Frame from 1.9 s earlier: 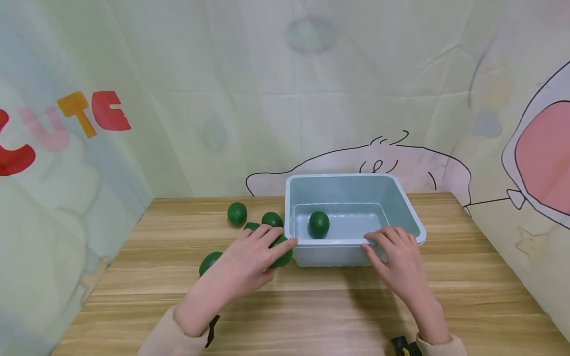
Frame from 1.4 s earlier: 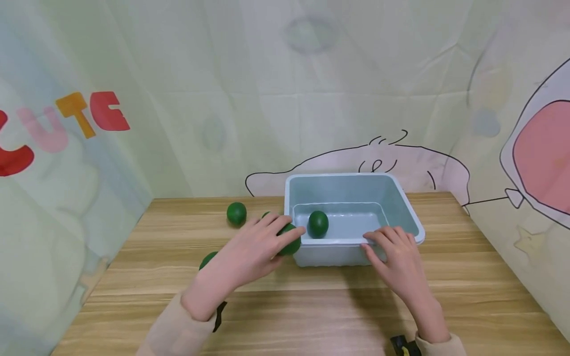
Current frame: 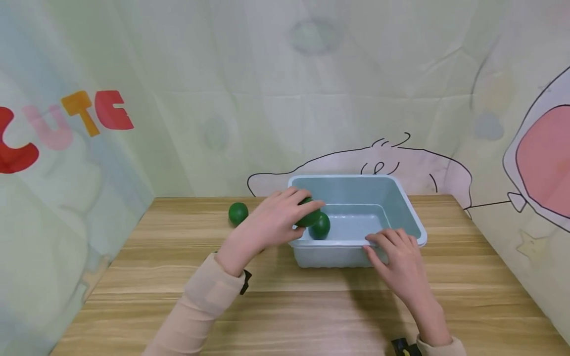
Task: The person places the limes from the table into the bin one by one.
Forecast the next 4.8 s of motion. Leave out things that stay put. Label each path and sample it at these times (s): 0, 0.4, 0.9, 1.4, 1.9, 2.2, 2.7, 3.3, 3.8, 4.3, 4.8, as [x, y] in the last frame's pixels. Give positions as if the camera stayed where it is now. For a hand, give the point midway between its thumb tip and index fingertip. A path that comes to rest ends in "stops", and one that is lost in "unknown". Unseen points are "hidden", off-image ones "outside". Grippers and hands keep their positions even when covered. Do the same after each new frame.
green lime: [307, 213] [314, 208] [317, 203] [325, 198] [330, 196] [332, 197] [335, 198] [337, 201] [339, 207] [333, 216] [309, 229]
left hand: [302, 215] [307, 213] [312, 208] [319, 202] [323, 200] [325, 200] [328, 203] [328, 205] [328, 209] [327, 212] unknown

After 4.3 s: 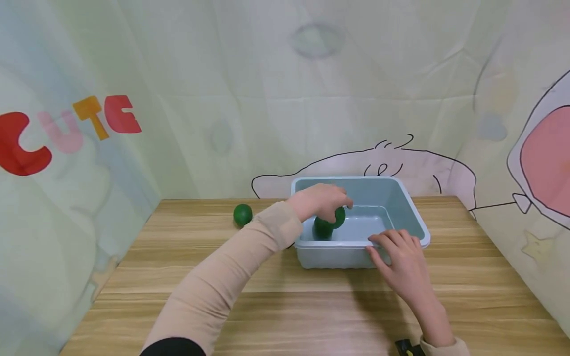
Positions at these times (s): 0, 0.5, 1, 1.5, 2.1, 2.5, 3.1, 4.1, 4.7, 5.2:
green lime: [336, 217] [312, 229] stops

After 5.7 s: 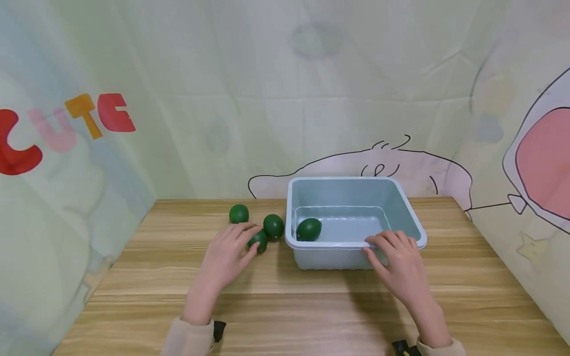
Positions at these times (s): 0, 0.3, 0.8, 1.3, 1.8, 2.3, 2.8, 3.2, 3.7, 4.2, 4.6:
left hand: [250, 235] [242, 238] [230, 239] [219, 243] [214, 243] [211, 246] [212, 249] [214, 256] [216, 258] stops

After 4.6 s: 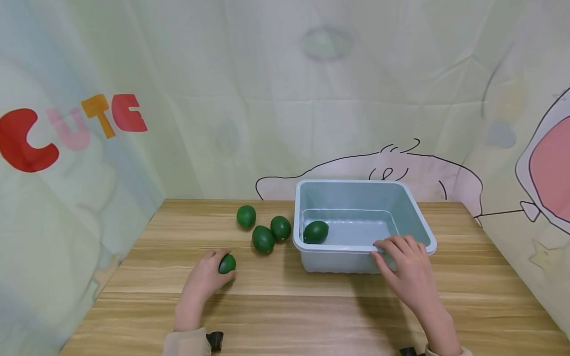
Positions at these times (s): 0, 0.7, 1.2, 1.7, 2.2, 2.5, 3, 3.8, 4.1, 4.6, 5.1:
green lime: [226, 264] [226, 264] [227, 263] [229, 260] [231, 253] [234, 250] [237, 246] [246, 236] [248, 232] [253, 227] [258, 221]
left hand: [224, 260] [224, 260] [224, 258] [226, 255] [229, 247] [231, 244] [233, 242] [243, 230] [245, 226] [248, 222] [254, 215]

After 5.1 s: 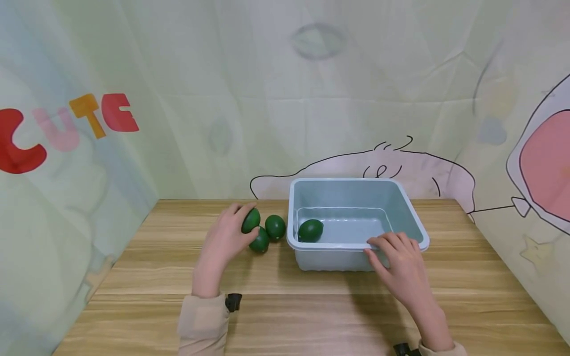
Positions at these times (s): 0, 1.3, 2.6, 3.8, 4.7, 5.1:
green lime: [250, 221] [267, 201] [297, 191] [332, 194] [354, 197] [361, 199]
left hand: [247, 215] [265, 197] [295, 188] [328, 193] [352, 198] [359, 199]

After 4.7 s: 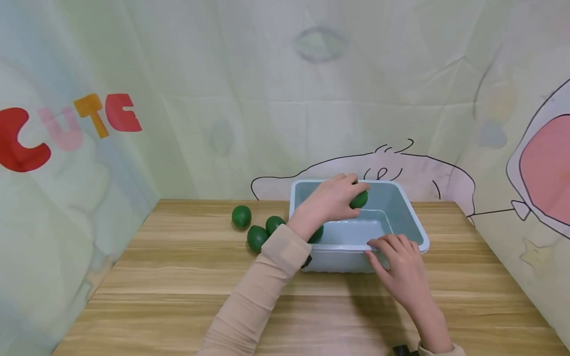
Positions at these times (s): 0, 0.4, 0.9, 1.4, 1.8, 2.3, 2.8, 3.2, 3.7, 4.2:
green lime: [358, 197] [365, 198] [375, 202] [389, 210] [393, 215] [395, 219] [375, 234] [375, 234] [375, 234] hidden
left hand: [353, 200] [360, 201] [368, 204] [377, 214] [381, 217] [383, 222] [382, 224] [380, 224] [380, 224] [374, 220]

